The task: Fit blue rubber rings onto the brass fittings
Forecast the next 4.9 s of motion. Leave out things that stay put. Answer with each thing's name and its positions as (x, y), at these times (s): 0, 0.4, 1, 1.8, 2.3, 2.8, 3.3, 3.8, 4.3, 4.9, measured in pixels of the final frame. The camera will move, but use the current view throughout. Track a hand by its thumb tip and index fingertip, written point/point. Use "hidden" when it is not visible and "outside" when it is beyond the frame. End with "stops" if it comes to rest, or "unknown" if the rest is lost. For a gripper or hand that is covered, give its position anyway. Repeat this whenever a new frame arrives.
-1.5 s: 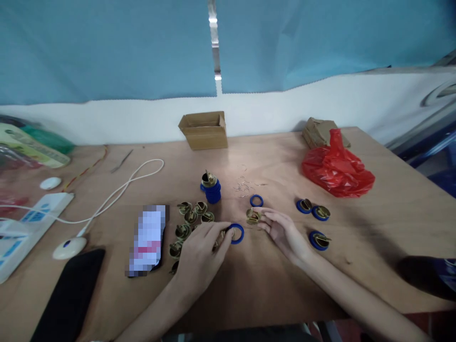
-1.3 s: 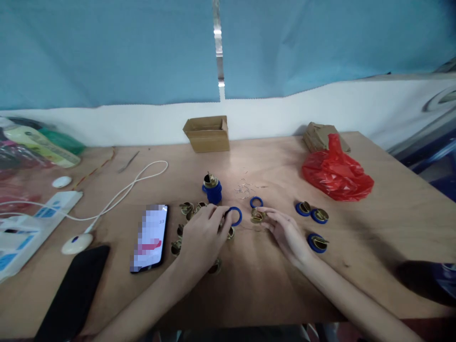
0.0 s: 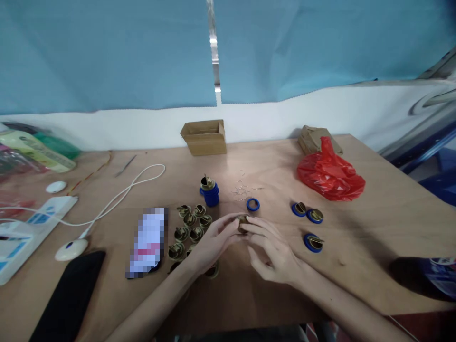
brass fitting: (242, 224) (244, 232) (243, 234) (229, 219) (209, 218) (223, 216) (220, 216) stops
brass fitting: (300, 207) (300, 207) (300, 207) (300, 207) (300, 207) (300, 207) (300, 207) (244, 235) (233, 230) (234, 238)
blue rubber ring: (298, 210) (298, 210) (298, 210) (298, 210) (298, 210) (297, 210) (296, 210) (241, 234) (231, 224) (233, 230)
left hand: (241, 221)/(248, 217) (248, 239)/(251, 231) (247, 242)/(249, 232) (230, 229)/(233, 215) (213, 222)/(216, 213) (223, 219)/(227, 217) (227, 218)/(226, 222) (245, 236)/(255, 239) (238, 236)/(245, 226) (239, 249)/(243, 225)
right hand: (253, 247)/(240, 239) (253, 231)/(250, 232) (252, 235)/(249, 237) (252, 223)/(258, 241) (248, 215)/(246, 213) (284, 197)/(279, 193) (301, 203)/(298, 204) (260, 243)/(243, 240) (240, 233)/(237, 222) (243, 234)/(237, 233)

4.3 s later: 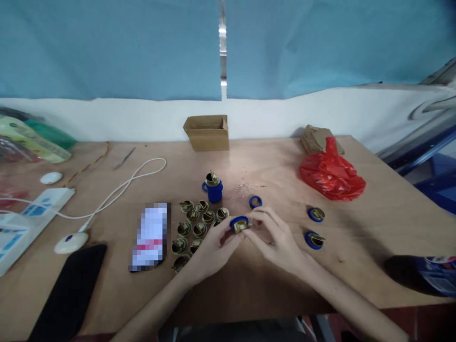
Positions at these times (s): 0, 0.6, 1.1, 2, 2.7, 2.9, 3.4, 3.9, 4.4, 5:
brass fitting: (240, 227) (240, 234) (241, 236) (239, 229) (244, 227) (245, 225) (275, 199) (272, 208) (245, 227) (244, 229)
blue rubber ring: (239, 221) (239, 227) (240, 230) (240, 232) (241, 229) (241, 227) (249, 215) (255, 201) stops
left hand: (245, 233)/(251, 223) (244, 245)/(248, 222) (244, 246)/(248, 223) (241, 242)/(245, 222) (235, 231)/(241, 214) (242, 239)/(242, 216) (249, 220)/(250, 211) (254, 211)/(256, 189) (242, 232)/(248, 220) (240, 237)/(247, 222)
right hand: (248, 230)/(245, 220) (249, 231)/(244, 230) (249, 233)/(244, 225) (250, 235)/(244, 238) (250, 226)/(255, 234) (250, 224)/(256, 233) (279, 203)/(284, 210) (265, 214)/(273, 218) (250, 230)/(253, 235) (255, 225)/(260, 243)

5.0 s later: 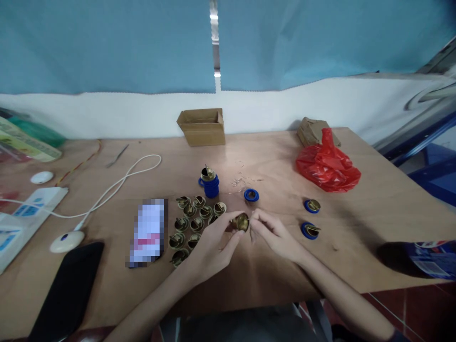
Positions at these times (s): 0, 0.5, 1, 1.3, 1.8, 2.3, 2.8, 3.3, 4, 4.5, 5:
brass fitting: (241, 222) (241, 240) (231, 241) (229, 241) stops
brass fitting: (311, 230) (312, 231) (312, 231) (298, 231) (236, 219) (237, 222) (239, 227) (238, 228) (239, 226) (236, 227) (235, 222)
blue rubber ring: (309, 231) (309, 231) (308, 232) (295, 230) (234, 215) (236, 217) (236, 220) (237, 223) stops
left hand: (237, 230)/(243, 215) (238, 252)/(249, 247) (236, 249)/(237, 240) (255, 253)/(257, 242) (239, 223)/(239, 207) (238, 233)/(241, 213) (241, 238)/(243, 214) (239, 239)/(245, 216) (239, 238)/(243, 216) (238, 240)/(244, 222) (234, 232)/(238, 213)
right hand: (251, 218)/(257, 235) (247, 182)/(245, 182) (312, 224)/(313, 223) (304, 228)/(300, 232) (245, 229)/(242, 230) (244, 225)/(241, 214) (246, 226)/(242, 217) (248, 226)/(244, 220) (245, 228)/(245, 219) (244, 228)/(245, 230) (252, 216)/(249, 213)

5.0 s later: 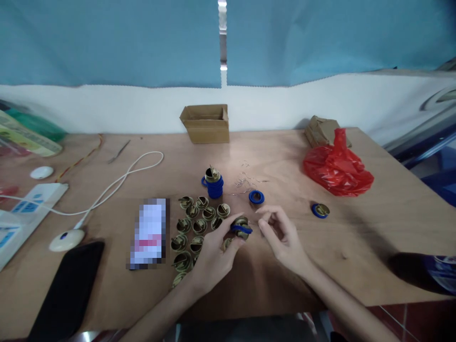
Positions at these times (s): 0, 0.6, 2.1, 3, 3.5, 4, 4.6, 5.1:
brass fitting: (241, 227) (248, 223) (274, 234) (247, 265) (242, 279) (236, 268) hidden hidden
blue rubber ring: (242, 229) (241, 226) (257, 195) (257, 195) (257, 195) (257, 195) (260, 190) (259, 195)
left hand: (239, 237)/(244, 217) (243, 236)/(242, 216) (261, 228)/(264, 220) (242, 280)/(252, 255) (241, 290)/(244, 273) (232, 276)/(242, 261) (239, 270)/(244, 258) (235, 269)/(244, 257)
right hand: (259, 222)/(256, 218) (253, 221)/(259, 228) (269, 243)/(277, 245) (250, 277)/(256, 287) (262, 207)/(266, 215) (249, 177)/(243, 173) (259, 196)/(255, 188) (286, 197)/(285, 186)

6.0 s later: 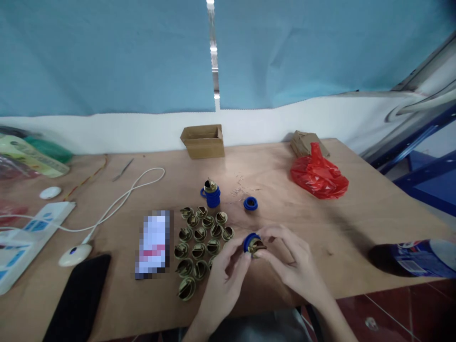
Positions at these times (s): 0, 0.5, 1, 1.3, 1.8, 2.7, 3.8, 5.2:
brass fitting: (255, 247) (245, 248) (247, 249) (248, 248) (245, 248) (240, 241) (242, 244) (267, 225)
blue rubber ring: (251, 242) (243, 244) (245, 245) (246, 244) (245, 245) (240, 245) (245, 256) (252, 201)
left hand: (251, 252)/(255, 240) (245, 253)/(246, 242) (245, 255)/(247, 242) (245, 251)/(248, 240) (242, 251)/(247, 240) (230, 247)/(235, 241) (234, 256)/(237, 255) (249, 197)/(247, 198)
right hand: (258, 252)/(258, 243) (253, 251)/(250, 239) (256, 250)/(255, 241) (260, 249)/(256, 240) (257, 250)/(252, 238) (249, 249)/(241, 242) (257, 246)/(251, 252) (275, 233)/(269, 224)

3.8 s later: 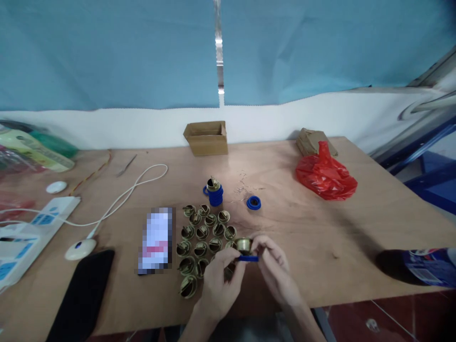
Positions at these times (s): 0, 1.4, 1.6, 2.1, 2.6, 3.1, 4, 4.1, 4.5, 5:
brass fitting: (244, 246) (270, 227) (267, 225) (248, 225) (245, 235) (242, 242) (247, 258) (253, 261) (257, 260) hidden
blue rubber ring: (248, 258) (255, 201) stops
left hand: (236, 258)/(239, 257) (251, 196)/(250, 198) (251, 200)/(247, 195) (242, 225)/(246, 220) (243, 237)/(243, 227) (240, 242)/(242, 234) (248, 262)/(250, 251) (254, 264)/(257, 254) (254, 260)/(258, 253) (240, 255)/(252, 246)
right hand: (261, 249)/(254, 254) (278, 234)/(272, 225) (275, 233)/(269, 223) (254, 251)/(242, 237) (254, 246)/(248, 244) (249, 251)/(247, 253) (258, 195)/(263, 204) (253, 186)/(257, 194) (249, 184)/(243, 182) (251, 212)/(247, 194)

